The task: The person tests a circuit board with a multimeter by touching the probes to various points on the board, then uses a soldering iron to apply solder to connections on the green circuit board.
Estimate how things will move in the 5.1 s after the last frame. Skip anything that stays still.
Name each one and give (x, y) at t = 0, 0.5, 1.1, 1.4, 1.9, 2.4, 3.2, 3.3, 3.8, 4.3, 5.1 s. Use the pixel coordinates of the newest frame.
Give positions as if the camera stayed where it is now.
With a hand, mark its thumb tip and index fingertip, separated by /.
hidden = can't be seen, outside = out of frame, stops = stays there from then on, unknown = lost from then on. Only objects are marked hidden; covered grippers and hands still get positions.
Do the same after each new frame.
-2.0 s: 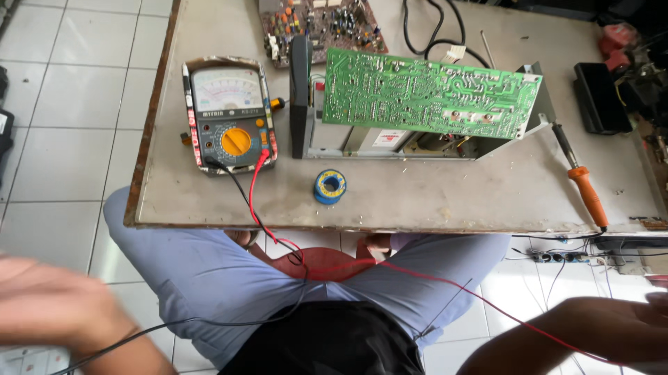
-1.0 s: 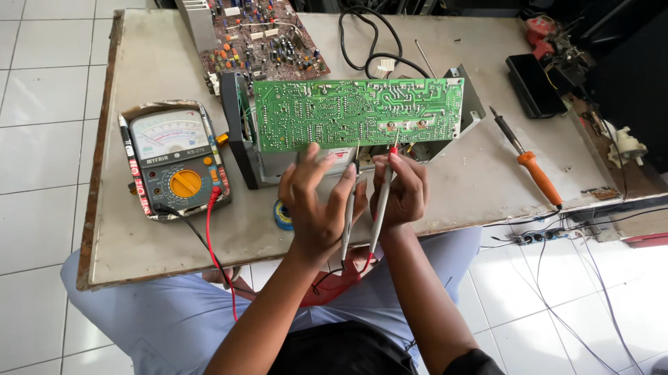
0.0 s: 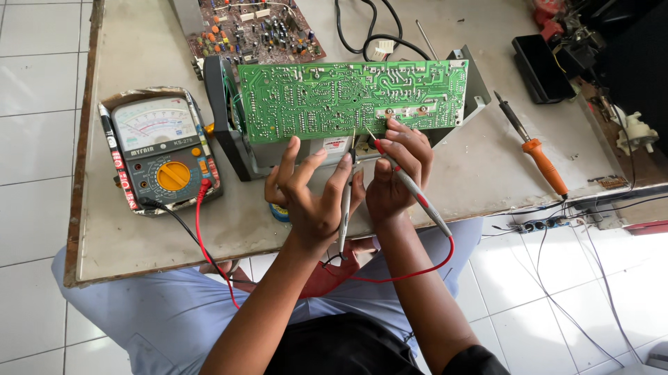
gray test probe with black tip and black lead: (345, 204) (343, 205) (342, 207) (334, 208) stops
left hand: (363, 175)/(349, 161) (359, 175)/(345, 162) (353, 176)/(342, 165) (341, 177)/(332, 167) (337, 177)/(328, 169) stops

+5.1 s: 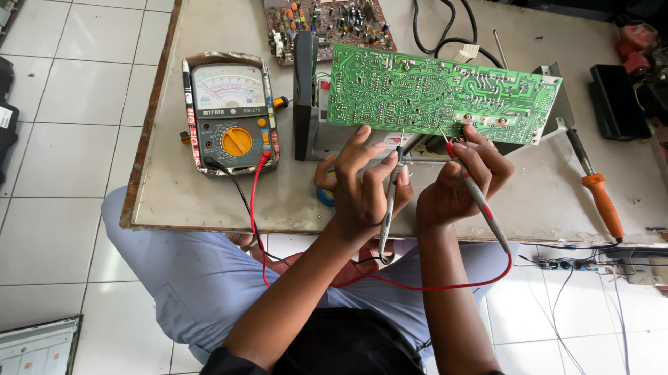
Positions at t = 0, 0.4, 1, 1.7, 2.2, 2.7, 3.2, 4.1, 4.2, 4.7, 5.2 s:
analog multimeter with orange dial: (231, 115) (231, 115) (231, 115) (231, 115) (231, 115) (231, 115) (231, 115) (231, 115) (235, 115) (239, 134) (248, 170)
gray test probe with black tip and black lead: (390, 201) (390, 201) (389, 201) (383, 202) (385, 202) (387, 201) (387, 200) (186, 163) (195, 144) (166, 159) (211, 227)
left hand: (402, 172)/(394, 159) (401, 172)/(394, 160) (400, 173)/(393, 158) (408, 195)/(388, 164) (409, 190)/(394, 163) (410, 190)/(395, 163) (410, 189)/(396, 162) (181, 114)/(149, 94) (183, 107)/(152, 107) (166, 122)/(176, 137) (195, 198)/(182, 188)

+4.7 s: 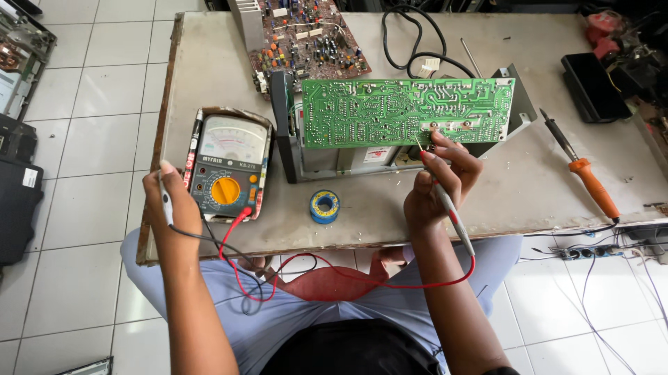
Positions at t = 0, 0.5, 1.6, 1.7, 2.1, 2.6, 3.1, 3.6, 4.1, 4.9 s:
analog multimeter with orange dial: (230, 167) (239, 198) (262, 204) stops
gray test probe with red tip and red lead: (447, 202) (446, 201) (425, 293) (390, 339) (370, 331) (432, 246) (448, 200) (441, 196) stops
gray test probe with black tip and black lead: (166, 198) (211, 253) (259, 331) (271, 335) (268, 336) (299, 295) (377, 233) (372, 218) (365, 215) (364, 217)
left hand: (162, 165)/(173, 177) (192, 229)/(182, 222) (262, 299)/(257, 272) (284, 305)/(282, 276) (286, 309)/(290, 277) (314, 264)/(311, 237) (384, 198)/(376, 177) (381, 182)/(370, 164) (374, 180)/(361, 160) (372, 177)/(361, 163)
right hand: (420, 177)/(425, 154) (419, 177)/(423, 154) (398, 257)/(395, 248) (360, 299)/(359, 298) (325, 305)/(317, 297) (403, 226)/(406, 208) (429, 172)/(429, 161) (422, 170)/(424, 159) stops

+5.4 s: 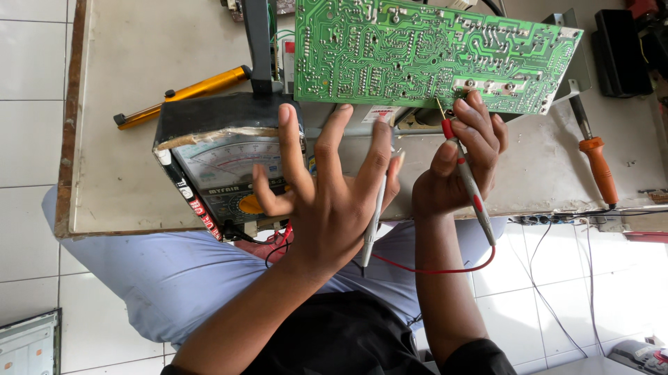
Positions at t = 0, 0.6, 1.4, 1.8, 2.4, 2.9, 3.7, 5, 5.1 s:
analog multimeter with orange dial: (230, 175) (230, 175) (230, 175) (242, 172) (239, 171) (238, 169) stops
gray test probe with black tip and black lead: (377, 204) (376, 204) (266, 263) (281, 248) (282, 237) (282, 235) (280, 232) (274, 271) (192, 267)
left hand: (398, 156)/(380, 124) (399, 156)/(381, 127) (261, 214)/(242, 217) (260, 201)/(252, 215) (261, 209)/(252, 215) (258, 206)/(250, 209) (258, 201)/(250, 204) (231, 206)/(230, 214) (182, 202)/(160, 181)

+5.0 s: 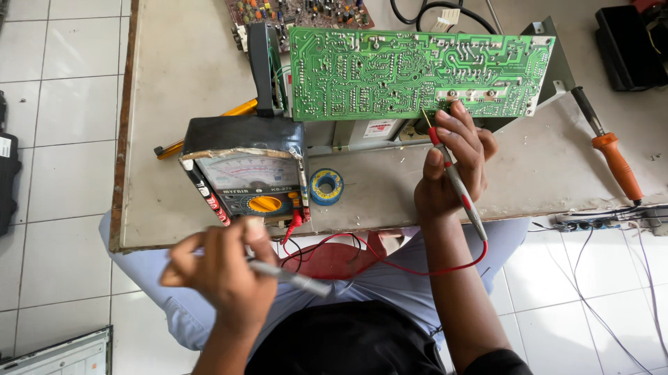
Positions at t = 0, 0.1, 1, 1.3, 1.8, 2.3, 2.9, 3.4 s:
analog multimeter with orange dial: (248, 181) (248, 181) (257, 196) (250, 198) stops
gray test probe with black tip and black lead: (284, 275) (212, 271) (217, 261) (235, 323) (389, 230) (379, 215) stops
left hand: (244, 218)/(244, 226) (202, 215)/(186, 200) (200, 213)/(208, 201) (226, 263)/(206, 251) (413, 168)/(409, 168) (390, 150)/(397, 155) (386, 148)/(397, 155) (386, 145)/(395, 152)

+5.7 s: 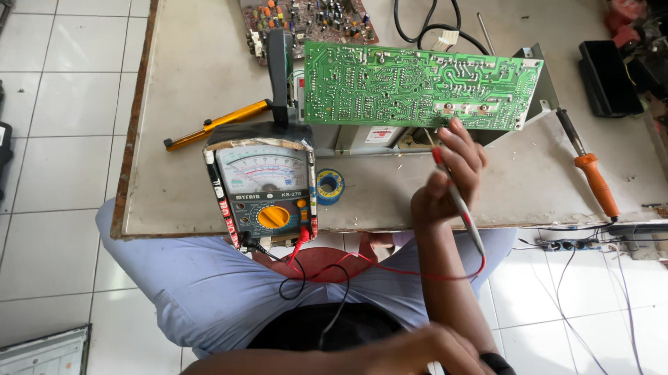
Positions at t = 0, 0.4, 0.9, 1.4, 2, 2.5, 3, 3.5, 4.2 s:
gray test probe with red tip and red lead: (459, 203) (328, 266) (270, 257) (279, 258) (477, 196) (478, 182) (462, 182) stops
gray test probe with black tip and black lead: hidden (170, 239) (193, 235) (197, 236) (380, 220) (398, 201) (391, 198) stops
right hand: (441, 177)/(441, 154) (307, 233)/(321, 237) (267, 223)/(268, 228) (268, 236)/(276, 225) (469, 166)/(482, 158) (471, 169)/(481, 152) (452, 160)/(453, 150) (450, 159)/(450, 151) (447, 159)/(444, 151)

